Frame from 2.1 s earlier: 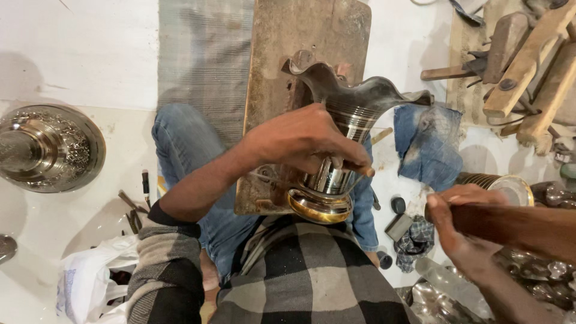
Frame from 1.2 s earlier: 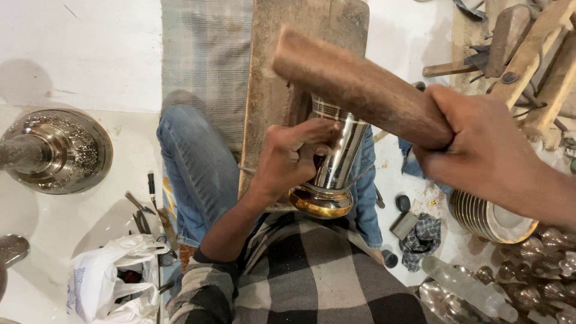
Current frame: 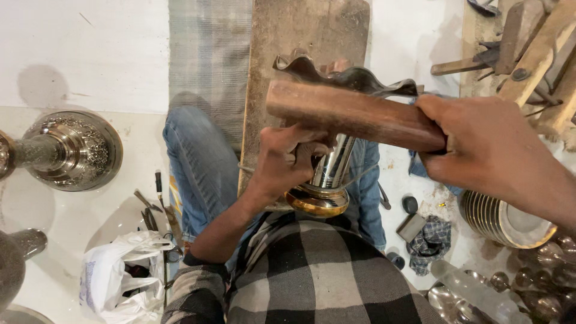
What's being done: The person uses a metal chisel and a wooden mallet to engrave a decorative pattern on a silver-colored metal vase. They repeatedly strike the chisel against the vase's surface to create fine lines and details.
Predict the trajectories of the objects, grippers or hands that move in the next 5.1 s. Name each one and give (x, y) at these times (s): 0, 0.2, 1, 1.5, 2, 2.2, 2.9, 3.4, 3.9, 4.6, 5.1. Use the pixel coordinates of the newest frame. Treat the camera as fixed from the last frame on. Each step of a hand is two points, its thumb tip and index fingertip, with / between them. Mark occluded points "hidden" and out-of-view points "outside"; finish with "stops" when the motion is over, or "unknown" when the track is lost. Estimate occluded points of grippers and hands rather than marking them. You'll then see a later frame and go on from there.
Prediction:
wooden mallet stick: (360, 115) (368, 93) (397, 185) (375, 136) (327, 87) (311, 83) (345, 121) (366, 114) (399, 190) (344, 110) (317, 107)
small metal chisel: (328, 137) (332, 140) hidden hidden (310, 137) (309, 137) (322, 144) (331, 149) (324, 146) (313, 143) (318, 146)
left hand: (321, 137)/(333, 127) (316, 147)/(339, 130) (329, 160)/(349, 162) (318, 144)/(337, 140) (305, 148)/(317, 132) (304, 151)/(309, 129) (316, 143)/(325, 135) (312, 154)/(334, 140) (319, 159)/(356, 168) (308, 153)/(318, 150) (314, 151)/(320, 147)
right hand: (430, 165)/(432, 137) (420, 163)/(424, 143) (426, 206)/(435, 186) (446, 190)/(450, 165) (413, 138)/(408, 110) (411, 139)/(414, 107) (440, 162)/(440, 143) (419, 176)/(423, 158) (417, 205)/(425, 187) (438, 150)/(444, 130) (414, 143)/(415, 115)

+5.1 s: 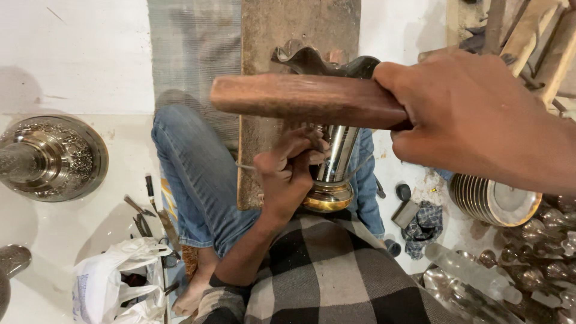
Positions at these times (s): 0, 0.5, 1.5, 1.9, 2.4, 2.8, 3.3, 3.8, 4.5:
wooden mallet stick: (313, 100) (326, 71) (408, 168) (460, 252) (467, 122) (343, 109) (306, 88) (283, 107) (347, 139)
small metal chisel: (315, 140) (317, 139) (343, 161) (351, 191) (333, 151) (321, 147) (307, 148) (303, 150) hidden
left hand: (311, 145)/(317, 140) (302, 144)/(314, 123) (316, 167)/(346, 157) (319, 162)/(359, 184) (321, 155)/(342, 139) (313, 154)/(323, 139) (305, 147)/(307, 134) (299, 152)/(305, 140) (303, 153)/(312, 150)
right hand: (412, 131)/(412, 104) (413, 144)/(410, 122) (417, 188)/(427, 168) (416, 222)/(421, 230) (424, 182)/(436, 178) (411, 154)/(419, 133) (400, 135)/(396, 110) (387, 134)/(390, 106) (440, 162)/(445, 144)

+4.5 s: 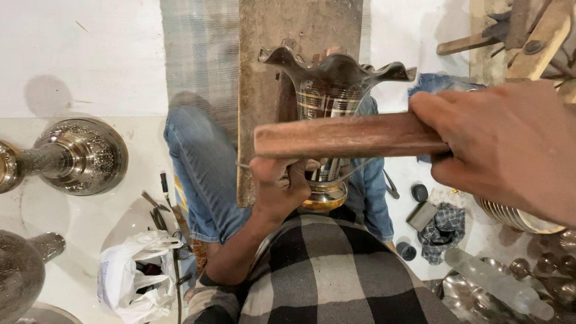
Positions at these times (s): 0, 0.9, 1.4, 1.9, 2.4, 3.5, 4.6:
wooden mallet stick: (353, 137) (394, 117) (398, 217) (386, 178) (326, 202) (365, 161) (411, 163)
small metal chisel: hidden (323, 158) (350, 191) (280, 123) (264, 152) (300, 159) (333, 162)
silver vase with ruffled rim: (328, 112) (328, 112) (328, 112) (321, 130) (314, 129) (318, 125) (318, 125)
left hand: (306, 152)/(315, 148) (295, 169)/(318, 145) (327, 172)/(358, 185) (285, 136)/(287, 113) (277, 158)/(264, 142) (297, 156)/(296, 145) (298, 164)/(338, 153)
right hand: (453, 162)/(458, 142) (409, 160)/(427, 148) (378, 206)/(392, 201) (354, 209)/(361, 200) (316, 202)/(328, 176) (372, 186)/(390, 150) (413, 192)/(433, 162)

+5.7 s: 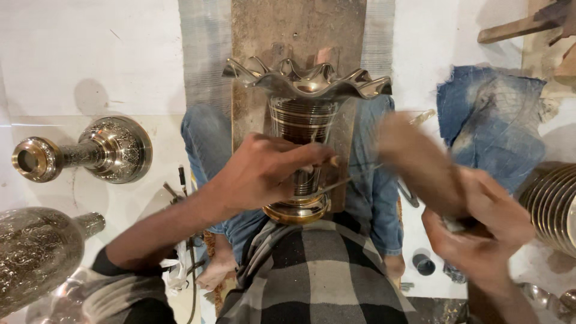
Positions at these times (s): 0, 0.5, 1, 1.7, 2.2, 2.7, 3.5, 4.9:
wooden mallet stick: (423, 169) (323, 134) (369, 180) (385, 202) (376, 190) (366, 172) (335, 120) (308, 157)
small metal chisel: (322, 163) (271, 168) (335, 145) (333, 166) (333, 158) (318, 156) (293, 152) hidden
left hand: (287, 159)/(327, 152) (258, 158)/(265, 151) (289, 155)/(333, 134) (304, 150)/(346, 159) (289, 149)/(328, 150) (273, 166)/(312, 144) (280, 177)/(290, 136) (274, 179)/(280, 161)
right hand: (432, 204)/(445, 174) (420, 166)/(365, 125) (347, 213)/(368, 182) (351, 220)/(370, 205) (363, 218)/(388, 192) (396, 208)/(402, 171) (385, 151)/(384, 101) (374, 153)/(305, 144)

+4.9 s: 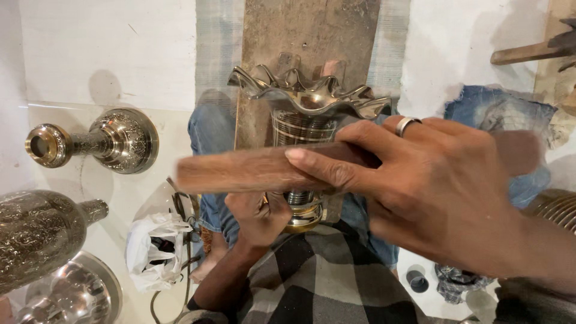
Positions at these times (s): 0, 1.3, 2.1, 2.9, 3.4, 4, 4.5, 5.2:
wooden mallet stick: (306, 167) (428, 225) (394, 231) (454, 235) (409, 164) (310, 130) (406, 207) (330, 169)
small metal chisel: hidden (334, 192) (343, 188) (345, 190) (322, 167) (291, 169) (305, 155) (298, 162)
silver vase with ruffled rim: (303, 135) (303, 135) (303, 135) (303, 135) (303, 135) (303, 135) (319, 142) (305, 149)
left hand: (273, 184)/(280, 167) (307, 179)/(346, 176) (304, 173)/(360, 178) (299, 168)/(356, 176) (298, 181)/(323, 148) (286, 172)/(290, 164) (305, 167)/(306, 149) (270, 181)/(276, 155)
right hand: (371, 169)/(303, 156) (387, 241)/(406, 225) (366, 247)/(398, 230) (405, 239)/(431, 231) (442, 221)/(444, 158) (436, 182)/(357, 125) (349, 207)/(368, 194) (418, 206)/(372, 173)

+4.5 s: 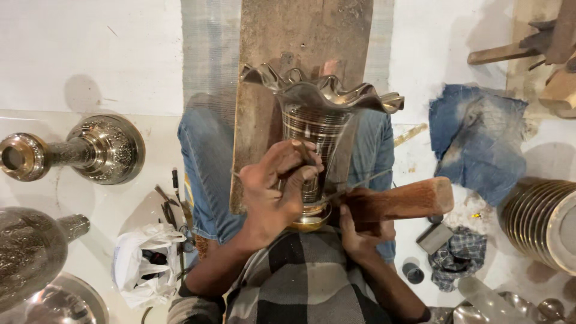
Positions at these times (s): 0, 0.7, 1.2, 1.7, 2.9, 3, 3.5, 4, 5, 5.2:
wooden mallet stick: (400, 202) (335, 167) (365, 152) (367, 188) (386, 198) (373, 192) (407, 203) (446, 191) (465, 187) (486, 193)
small metal chisel: (306, 155) (298, 162) (292, 167) hidden (350, 161) (354, 161) (354, 170) (351, 158) (357, 169) (361, 171)
left hand: (306, 167)/(307, 148) (269, 183)/(274, 156) (274, 190)/(289, 160) (283, 195)/(311, 158) (318, 155)/(361, 151) (325, 160)/(371, 152) (331, 160)/(375, 164) (312, 150)/(357, 145) (312, 156)/(367, 159) (321, 156)/(368, 160)
right hand: (345, 205)/(363, 191) (419, 198)/(378, 167) (416, 188)/(423, 146) (402, 225)/(398, 181) (356, 225)/(383, 197) (351, 225)/(378, 192) (366, 219)/(390, 198) (392, 215)/(409, 208) (421, 213)/(444, 193) (434, 208)/(466, 189)

